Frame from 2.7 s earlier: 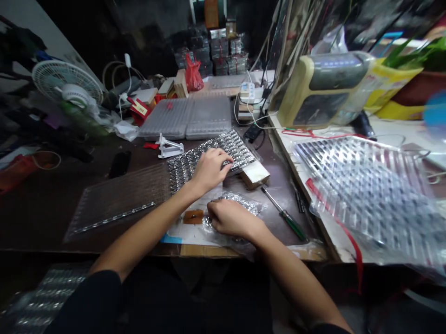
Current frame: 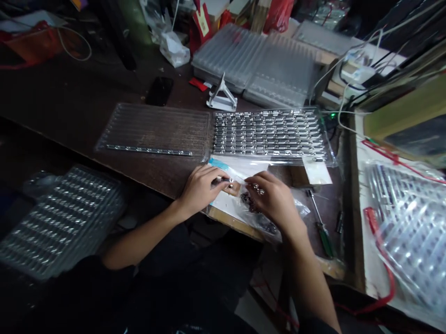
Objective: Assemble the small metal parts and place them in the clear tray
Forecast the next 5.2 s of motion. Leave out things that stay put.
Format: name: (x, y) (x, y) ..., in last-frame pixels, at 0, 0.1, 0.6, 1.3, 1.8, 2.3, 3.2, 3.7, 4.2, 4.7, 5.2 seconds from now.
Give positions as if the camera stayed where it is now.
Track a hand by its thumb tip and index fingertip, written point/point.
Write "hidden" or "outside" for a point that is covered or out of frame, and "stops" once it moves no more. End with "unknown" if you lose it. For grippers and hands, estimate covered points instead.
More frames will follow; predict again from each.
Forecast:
small silver metal part: (226, 180) (236, 183) (237, 186) (204, 165) (192, 151) stops
small silver metal part: hidden hidden hidden hidden hidden hidden hidden hidden (245, 169) (228, 183) (227, 185)
left hand: (229, 182)/(227, 179) (237, 186)/(235, 183) (239, 188)/(236, 187) (205, 166)/(205, 161) (195, 151)/(196, 151) (211, 150)/(213, 147) (328, 154)/(323, 153) (317, 154)/(313, 155) (246, 170)/(249, 169) (227, 183)/(227, 183) (227, 185)/(229, 185)
right hand: (248, 186)/(242, 181) (253, 188)/(250, 186) (258, 185)/(253, 183) (236, 191)/(225, 188) (260, 185)/(251, 183) (264, 198)/(255, 198) (255, 197)/(248, 194) (253, 195)/(248, 195) (257, 188)/(248, 187) (250, 186)/(240, 186) (243, 185)/(235, 186)

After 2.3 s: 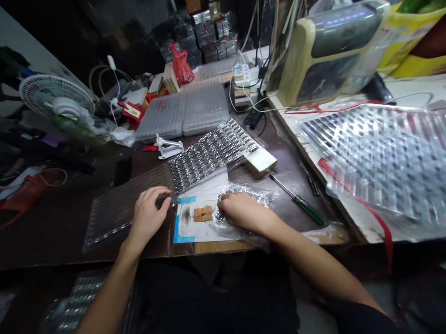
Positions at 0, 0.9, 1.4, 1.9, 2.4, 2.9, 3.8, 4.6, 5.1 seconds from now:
small silver metal part: hidden hidden hidden (194, 197) (197, 215) (197, 216) (189, 215) (206, 212) (189, 217)
left hand: (168, 197)/(170, 193) (251, 146)/(250, 147) (245, 151)/(246, 152) (195, 197)/(197, 195) (196, 215)/(196, 214) (197, 216)/(198, 215) (190, 216)/(188, 215) (208, 214)/(204, 214) (193, 216)/(185, 208)
right hand: (231, 208)/(227, 213) (222, 213)/(219, 213) (221, 212)/(219, 214) (218, 205)/(213, 208) (211, 207)/(205, 211) (207, 209)/(203, 214) (202, 218)/(199, 219) (216, 207)/(218, 208) (207, 209)/(202, 215)

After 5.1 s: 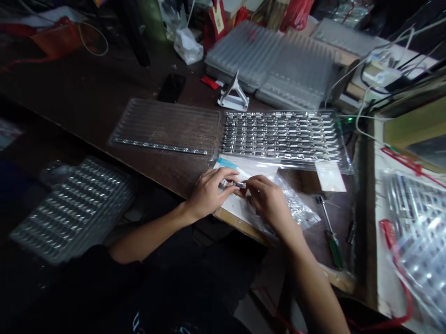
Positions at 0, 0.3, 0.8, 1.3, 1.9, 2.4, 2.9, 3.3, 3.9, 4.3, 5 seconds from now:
small silver metal part: (236, 185) (211, 165) (205, 149) stops
small silver metal part: hidden hidden hidden hidden hidden (237, 186) (237, 186) (227, 180) (246, 187) (245, 188) (226, 178)
left hand: (239, 186)/(238, 174) (212, 168)/(212, 157) (206, 149)/(209, 149) (203, 149)/(205, 151) (226, 150)/(225, 150) (236, 184)/(238, 184) (236, 183)/(238, 185) (227, 182)/(228, 180) (245, 188)/(245, 187) (243, 188)/(244, 188) (228, 180)/(229, 169)
right hand: (250, 187)/(240, 187) (241, 191)/(231, 188) (244, 191)/(232, 190) (256, 194)/(252, 193) (262, 201)/(257, 203) (258, 189)/(249, 189) (250, 187)/(242, 186) (241, 190)/(233, 187) (254, 197)/(253, 200) (251, 198)/(250, 200) (256, 198)/(246, 193)

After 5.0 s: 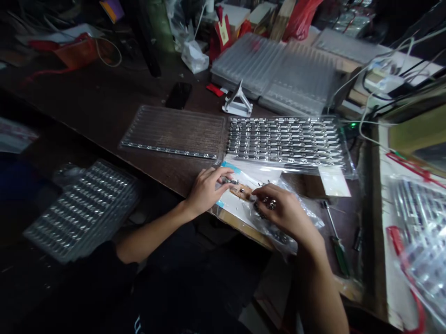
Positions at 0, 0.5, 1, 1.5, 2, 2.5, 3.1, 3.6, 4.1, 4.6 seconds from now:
small silver metal part: (231, 181) (199, 148) (206, 150) (211, 148) (212, 153) (211, 150) stops
small silver metal part: hidden hidden hidden hidden hidden hidden (241, 153) (241, 188) (235, 180) (234, 181)
left hand: (233, 184)/(234, 172) (204, 149)/(206, 146) (205, 150)/(208, 148) (211, 145)/(211, 143) (210, 150)/(210, 147) (209, 148)/(210, 149) (241, 158)/(244, 157) (240, 188)/(242, 188) (234, 180)/(236, 181) (234, 184)/(235, 181)
right hand: (261, 201)/(250, 197) (242, 192)/(235, 190) (246, 193)/(236, 191) (248, 197)/(235, 197) (252, 193)/(238, 186) (258, 195)/(250, 194) (260, 201)/(255, 202) (264, 196)/(253, 195) (250, 189)/(244, 188) (251, 196)/(247, 194)

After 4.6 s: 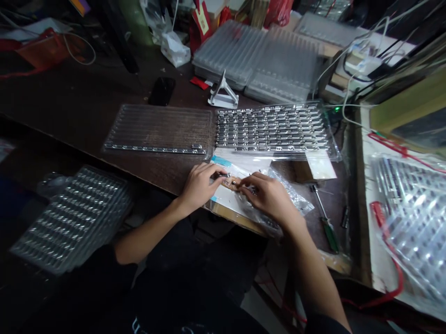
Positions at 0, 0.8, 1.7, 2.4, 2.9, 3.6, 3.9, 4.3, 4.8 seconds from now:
green-handled screwdriver: (325, 219) (325, 219) (325, 219) (330, 225) (274, 240) (272, 238) (298, 240) (352, 261) (361, 264)
small silver metal part: (224, 174) (238, 183) (226, 169) (230, 179) (233, 190) (240, 199) (266, 197) (316, 200) (309, 195)
left hand: (225, 177)/(226, 175) (240, 183)/(238, 183) (223, 172)/(231, 165) (229, 180)/(234, 172) (233, 191)/(243, 185) (243, 199)/(250, 195) (272, 198)/(276, 194) (323, 196)/(324, 195) (309, 190)/(315, 189)
right hand: (242, 188)/(239, 186) (258, 184)/(248, 184) (239, 184)/(232, 184) (330, 235)/(336, 226) (284, 256)/(276, 243) (284, 243)/(271, 234) (304, 249)/(302, 240) (354, 271)/(352, 259) (358, 274)/(360, 266)

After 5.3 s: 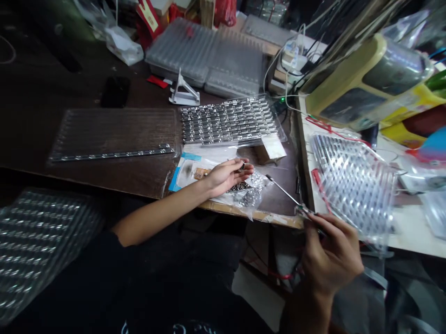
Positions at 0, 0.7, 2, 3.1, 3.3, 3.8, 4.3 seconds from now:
green-handled screwdriver: (302, 208) (292, 194) stops
small silver metal part: (245, 166) (189, 154) (212, 172) (194, 167) (178, 163) (169, 145) (169, 144)
left hand: (242, 163)/(248, 161) (195, 154)/(190, 152) (217, 175)/(216, 172) (200, 169)/(201, 165) (183, 163)/(184, 157) (167, 143)/(174, 141) (171, 141)/(175, 141)
right hand: (305, 218)/(308, 212) (230, 187)/(229, 185) (235, 184)/(232, 186) (222, 165)/(215, 165) (207, 168)/(206, 172) (212, 176)/(201, 179) (229, 171)/(225, 174)

